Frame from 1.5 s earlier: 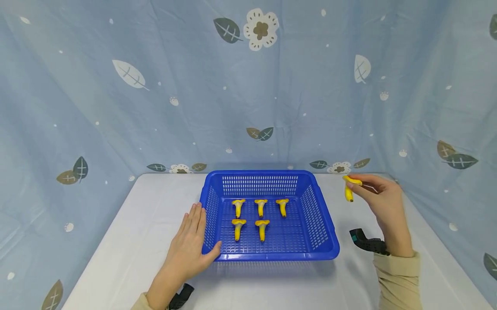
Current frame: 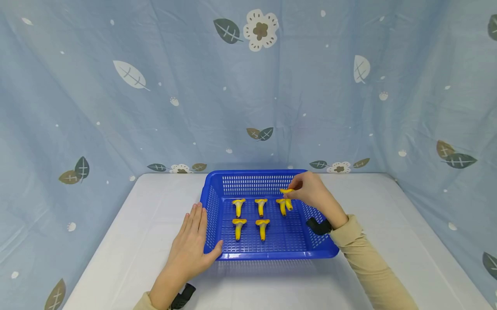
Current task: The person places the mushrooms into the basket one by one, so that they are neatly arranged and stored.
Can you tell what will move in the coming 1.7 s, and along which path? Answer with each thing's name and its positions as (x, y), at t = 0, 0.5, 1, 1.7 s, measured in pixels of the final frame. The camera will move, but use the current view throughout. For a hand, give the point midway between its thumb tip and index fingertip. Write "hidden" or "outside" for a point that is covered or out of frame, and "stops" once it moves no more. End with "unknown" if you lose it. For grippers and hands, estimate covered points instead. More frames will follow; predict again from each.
yellow chanterelle mushroom: (287, 197) (286, 215) (286, 226) hidden
right hand: (287, 196) (284, 212) (283, 224) unknown

